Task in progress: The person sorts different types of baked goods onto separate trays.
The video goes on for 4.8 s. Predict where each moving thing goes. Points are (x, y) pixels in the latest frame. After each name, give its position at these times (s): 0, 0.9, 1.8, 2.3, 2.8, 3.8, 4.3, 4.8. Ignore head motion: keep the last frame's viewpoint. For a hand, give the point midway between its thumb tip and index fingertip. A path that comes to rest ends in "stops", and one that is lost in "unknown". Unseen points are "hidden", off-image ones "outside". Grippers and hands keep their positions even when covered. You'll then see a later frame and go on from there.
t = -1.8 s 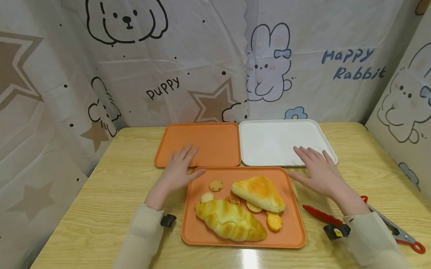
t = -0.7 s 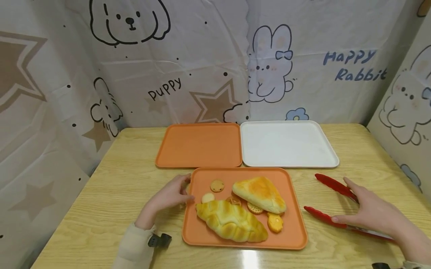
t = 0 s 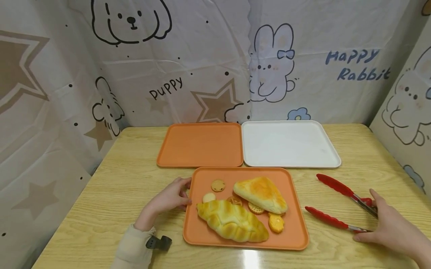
red-tipped metal tongs: (358, 214) (315, 205) (298, 199) (290, 189) (276, 170) (253, 146) (247, 142) (246, 142)
triangular golden bread: (261, 193) (261, 193) (257, 189) (253, 179) (241, 162) (223, 138) (222, 134) (222, 134)
right hand: (357, 208) (313, 205) (297, 201) (290, 191) (276, 171) (252, 148) (245, 145) (244, 144)

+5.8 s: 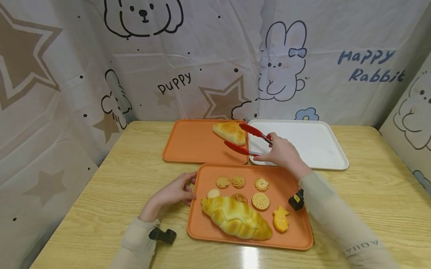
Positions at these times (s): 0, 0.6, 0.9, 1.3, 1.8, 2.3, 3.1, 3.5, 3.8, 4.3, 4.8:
red-tipped metal tongs: (261, 146) (270, 158) (275, 167) (279, 178) (282, 194) (284, 214) (280, 232) (280, 230) (279, 226) (275, 208) (268, 189)
large croissant: (236, 218) (236, 218) (236, 218) (236, 218) (236, 218) (236, 218) (236, 218) (236, 218) (236, 213) (234, 194) (232, 177)
right hand: (259, 149) (268, 160) (272, 168) (276, 180) (280, 197) (281, 215) (277, 230) (277, 230) (276, 226) (273, 210) (269, 193)

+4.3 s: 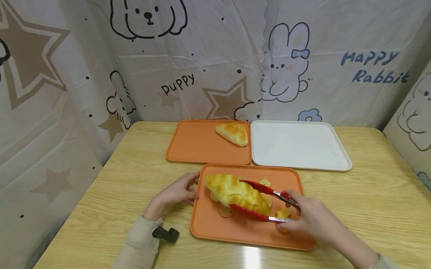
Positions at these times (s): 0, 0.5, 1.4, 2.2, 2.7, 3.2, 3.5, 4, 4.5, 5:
red-tipped metal tongs: (277, 208) (270, 190) (257, 168) (245, 153) (240, 152) (240, 152) (242, 152) (251, 159) (266, 170) (272, 182)
large croissant: (237, 194) (235, 177) (226, 158) (218, 146) (215, 145) stops
right hand: (275, 210) (271, 193) (257, 169) (245, 157) (238, 155) (238, 154) (239, 152) (251, 161) (266, 170) (274, 184)

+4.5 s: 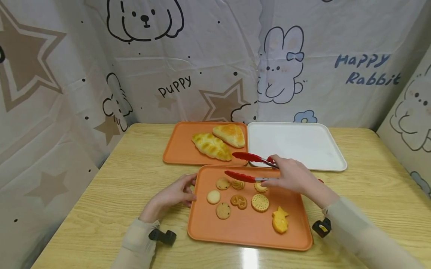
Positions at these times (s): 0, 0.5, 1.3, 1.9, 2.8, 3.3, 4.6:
red-tipped metal tongs: (263, 170) (268, 183) (270, 182) (276, 170) (286, 158) (287, 150) (284, 144)
swirl butter cookie: (238, 184) (238, 184) (239, 181) (247, 166) (259, 150) (262, 141) (262, 135)
right hand: (263, 171) (271, 184) (271, 182) (277, 172) (286, 160) (286, 152) (284, 147)

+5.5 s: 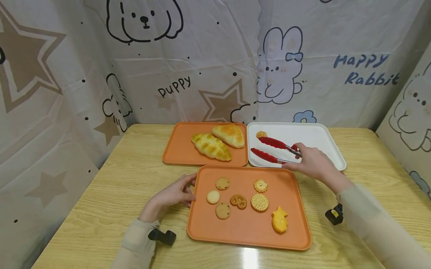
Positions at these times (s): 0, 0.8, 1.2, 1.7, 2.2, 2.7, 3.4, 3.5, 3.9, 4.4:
red-tipped metal tongs: (286, 155) (271, 168) (263, 176) (255, 179) (252, 181) (257, 178) (275, 161) (279, 160) (289, 155) (290, 154)
round chocolate chip cookie: (222, 184) (222, 184) (222, 184) (222, 184) (222, 184) (224, 180) (245, 158) (249, 156) (259, 150) (263, 147)
right hand: (286, 157) (272, 169) (263, 175) (255, 177) (252, 179) (256, 177) (276, 163) (279, 161) (288, 157) (290, 155)

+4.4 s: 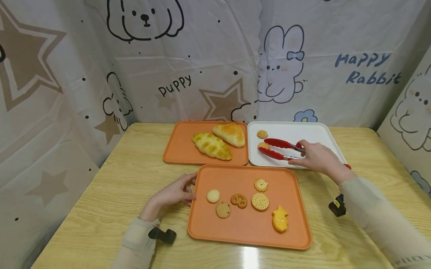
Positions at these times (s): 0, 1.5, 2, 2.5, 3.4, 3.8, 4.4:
red-tipped metal tongs: (291, 153) (296, 168) (296, 184) (296, 189) (296, 179) (295, 168) (298, 153)
flower-shaped cookie: (261, 185) (261, 185) (261, 185) (261, 185) (263, 173) (264, 160) (272, 144)
right hand: (291, 155) (296, 171) (296, 184) (296, 190) (296, 182) (295, 170) (299, 156)

